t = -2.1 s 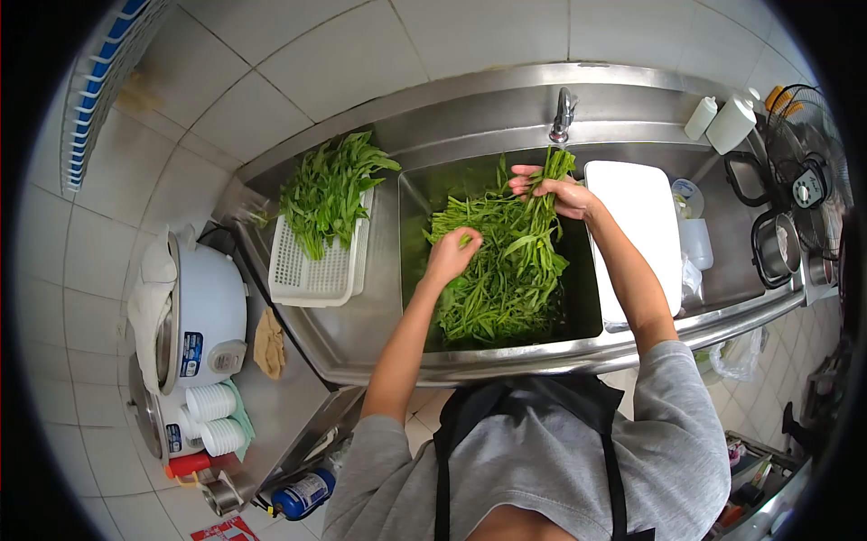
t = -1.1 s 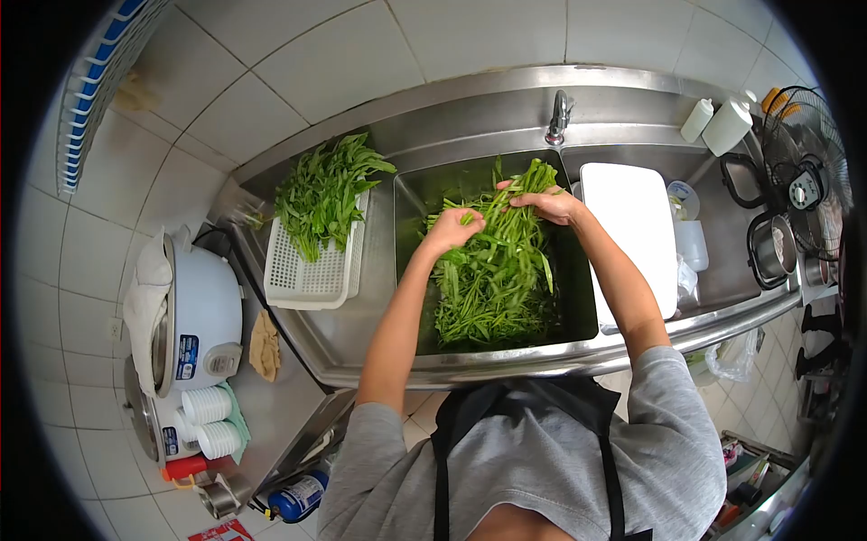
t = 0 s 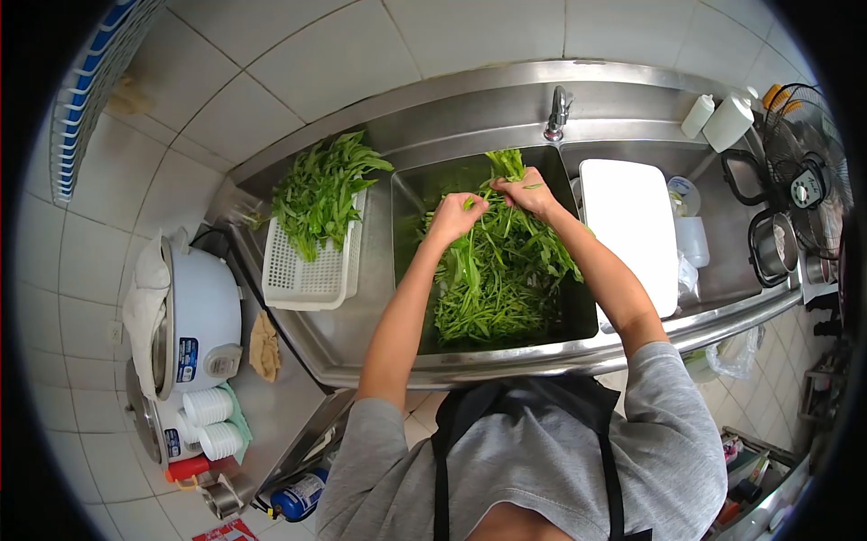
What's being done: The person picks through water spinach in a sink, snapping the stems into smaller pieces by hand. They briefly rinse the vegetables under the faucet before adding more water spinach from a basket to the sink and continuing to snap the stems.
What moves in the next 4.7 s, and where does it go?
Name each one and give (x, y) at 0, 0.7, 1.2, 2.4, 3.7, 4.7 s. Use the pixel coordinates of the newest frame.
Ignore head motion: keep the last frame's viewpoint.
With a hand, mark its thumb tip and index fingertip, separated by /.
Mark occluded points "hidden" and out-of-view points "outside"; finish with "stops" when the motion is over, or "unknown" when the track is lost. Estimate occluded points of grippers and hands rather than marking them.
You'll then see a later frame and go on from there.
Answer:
bunch of water spinach stalks: (522, 210) (523, 208) (546, 210) (550, 209) (539, 215) (548, 211)
handful of leafy water spinach tips: (463, 233) (448, 241) (429, 269) (452, 249) (441, 245) (439, 246)
left hand: (488, 205)/(477, 203) (444, 196)/(449, 201) (453, 249)/(441, 245) (486, 214)/(487, 222) (462, 207)/(452, 207) (456, 211)/(464, 212)
right hand: (494, 182)/(501, 194) (494, 184)/(502, 194) (528, 191)/(523, 182) (518, 184)/(523, 185) (517, 206)/(518, 193) (528, 185)/(526, 178)

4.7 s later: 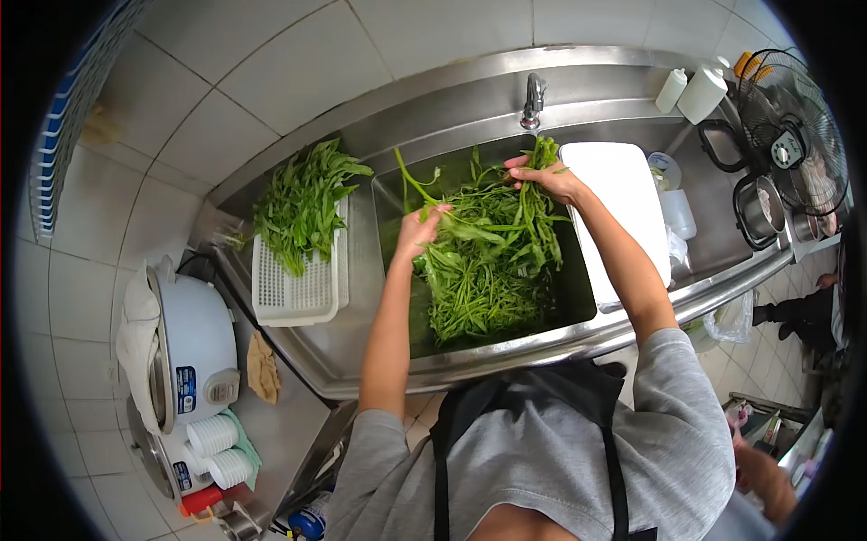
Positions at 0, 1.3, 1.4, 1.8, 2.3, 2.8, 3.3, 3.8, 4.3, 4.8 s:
bunch of water spinach stalks: (534, 197) (512, 187) (524, 184) (520, 200) (506, 211) (514, 201) (530, 200) (514, 202) (498, 216) (491, 217)
handful of leafy water spinach tips: (428, 245) (442, 263) (430, 275) (407, 266) (489, 260) (486, 254) (437, 254) stops
left hand: (441, 208)/(450, 209) (432, 227)/(439, 237) (424, 246)/(429, 260) (409, 218)/(405, 237) (507, 252)/(493, 251) (506, 241)/(491, 240) (462, 236)/(458, 240) (465, 221)/(461, 225) (435, 219)/(442, 226) (458, 229)/(457, 238)
right hand: (512, 174)/(508, 167) (487, 150)/(489, 154) (494, 151)/(497, 156) (489, 176)/(496, 176) (482, 178)/(484, 184) (496, 159)/(499, 174) (498, 176)/(507, 178) (479, 179)/(497, 185) (465, 190)/(476, 193) (464, 213)/(464, 205)

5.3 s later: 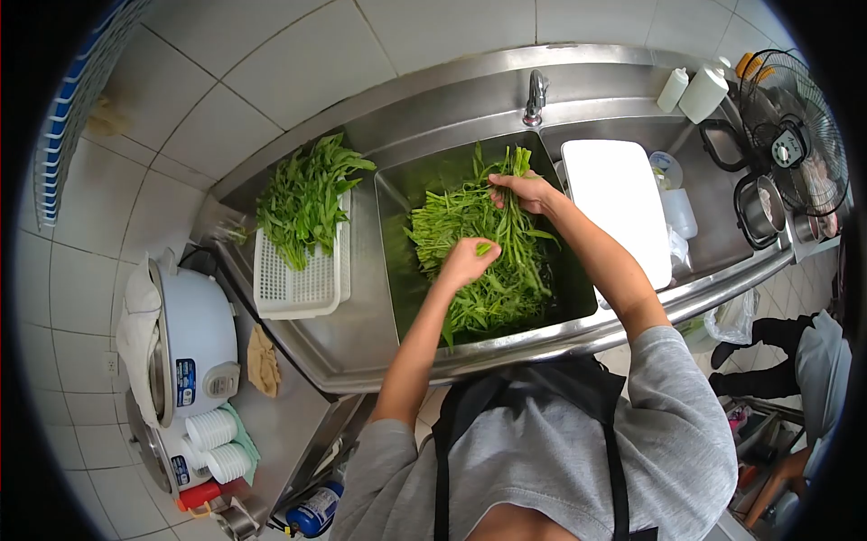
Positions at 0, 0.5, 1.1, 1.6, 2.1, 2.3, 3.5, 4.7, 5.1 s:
bunch of water spinach stalks: (509, 208) (506, 202) (493, 202) (540, 175) (529, 179) (520, 180) (503, 191) (519, 190) (524, 180)
handful of leafy water spinach tips: (478, 268) (455, 255) (445, 243) (402, 259) (467, 237) (476, 237) (453, 237) (423, 238) (470, 257)
left hand: (500, 252)/(493, 248) (479, 239)/(473, 240) (445, 215)/(449, 226) (377, 229)/(384, 234) (489, 223)/(484, 223) (497, 224)/(491, 225) (462, 214)/(462, 220) (442, 218)/(436, 220) (490, 245)/(483, 242)
right hand: (490, 177)/(490, 184) (486, 188)/(488, 185) (466, 179)/(479, 183) (525, 141)/(536, 148) (515, 150)/(520, 155) (502, 153)/(512, 160) (486, 166)/(493, 171) (509, 185)/(507, 193) (521, 152)/(509, 163)

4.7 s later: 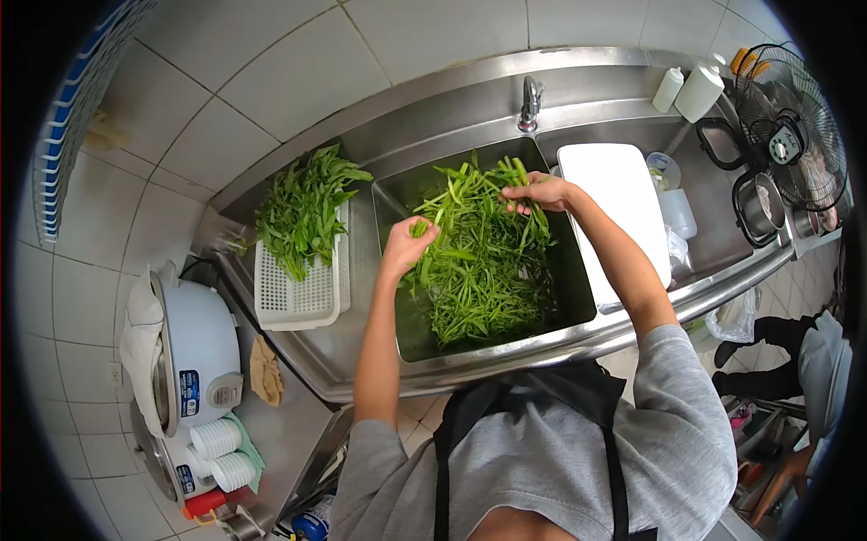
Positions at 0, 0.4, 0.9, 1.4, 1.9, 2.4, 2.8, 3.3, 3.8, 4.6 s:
bunch of water spinach stalks: (515, 197) (520, 188) (501, 182) (494, 175) (495, 177) (511, 169) (486, 187) (490, 201) (487, 200) (482, 208)
handful of leafy water spinach tips: (420, 249) (467, 266) (462, 249) (440, 252) (441, 252) (419, 261) (465, 240) (453, 250) stops
left hand: (438, 228)/(432, 230) (487, 254)/(479, 250) (486, 231)/(479, 233) (466, 219)/(469, 222) (463, 224)/(462, 233) (413, 226)/(425, 234) (483, 223)/(478, 221) (475, 232)/(475, 233) (471, 226)/(475, 231) (467, 218)/(466, 228)
right hand: (504, 193)/(502, 201) (516, 159)/(505, 171) (492, 144)/(489, 163) (476, 149)/(482, 168) (477, 152)/(483, 173) (507, 135)/(491, 164) (476, 172)/(464, 195) (471, 197)/(480, 212) (470, 194)/(482, 209) (461, 208)/(472, 217)

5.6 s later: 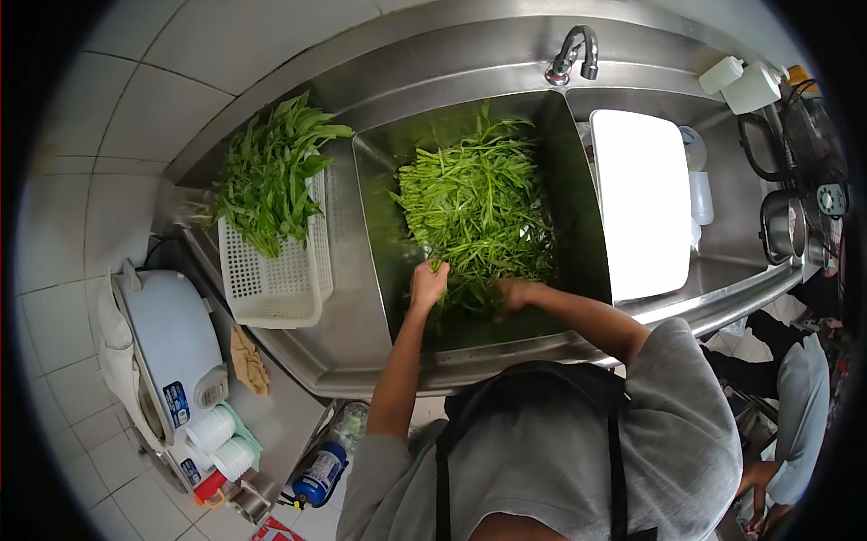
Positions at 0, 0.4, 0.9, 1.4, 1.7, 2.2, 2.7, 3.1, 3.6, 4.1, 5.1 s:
handful of leafy water spinach tips: (442, 287) (428, 285) (425, 290) (411, 309) (417, 320) (422, 324) (432, 328) (456, 281) (458, 258) (452, 254) (440, 256)
single water spinach stalk: hidden hidden hidden hidden hidden hidden hidden (492, 194) (478, 179) (470, 185) hidden
left hand: (445, 264)/(442, 269) (433, 265)/(437, 271) (439, 269)/(434, 275) (425, 279)/(421, 286) (429, 295)/(425, 301) (440, 300)/(433, 306) (455, 304)/(444, 308) (485, 256)/(473, 252) (482, 233)/(466, 231) (475, 231)/(467, 226) (448, 236)/(436, 224)
right hand: (497, 305)/(498, 288) (487, 189)/(494, 196) (472, 172)/(480, 178) (471, 277)/(474, 268) (535, 223)/(539, 216) (535, 244)/(539, 236) (515, 253)/(516, 253) (499, 217)/(504, 218) (488, 204)/(498, 204) (482, 202)/(487, 204) (529, 243)/(541, 233)

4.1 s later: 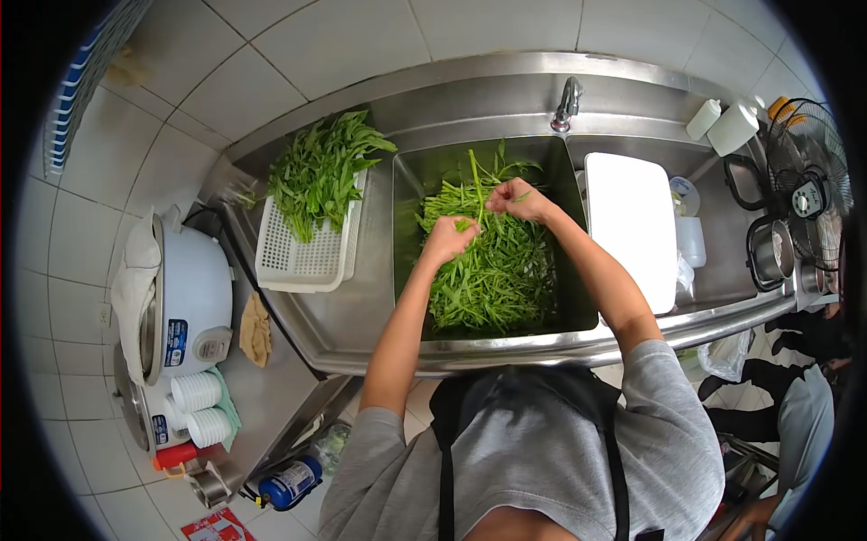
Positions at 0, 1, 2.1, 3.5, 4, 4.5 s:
handful of leafy water spinach tips: (459, 246) (450, 260) (549, 219) (523, 199) (517, 195) (538, 195)
left hand: (479, 227)/(475, 227) (459, 241)/(450, 234) (555, 205)/(554, 199) (501, 190)/(510, 194) (510, 183)/(498, 181) (535, 176)/(523, 171)
right hand: (488, 207)/(492, 209) (527, 260)/(539, 255) (539, 176)/(544, 177) (548, 190)/(543, 173) (518, 167)/(519, 167) (533, 171)/(525, 170)

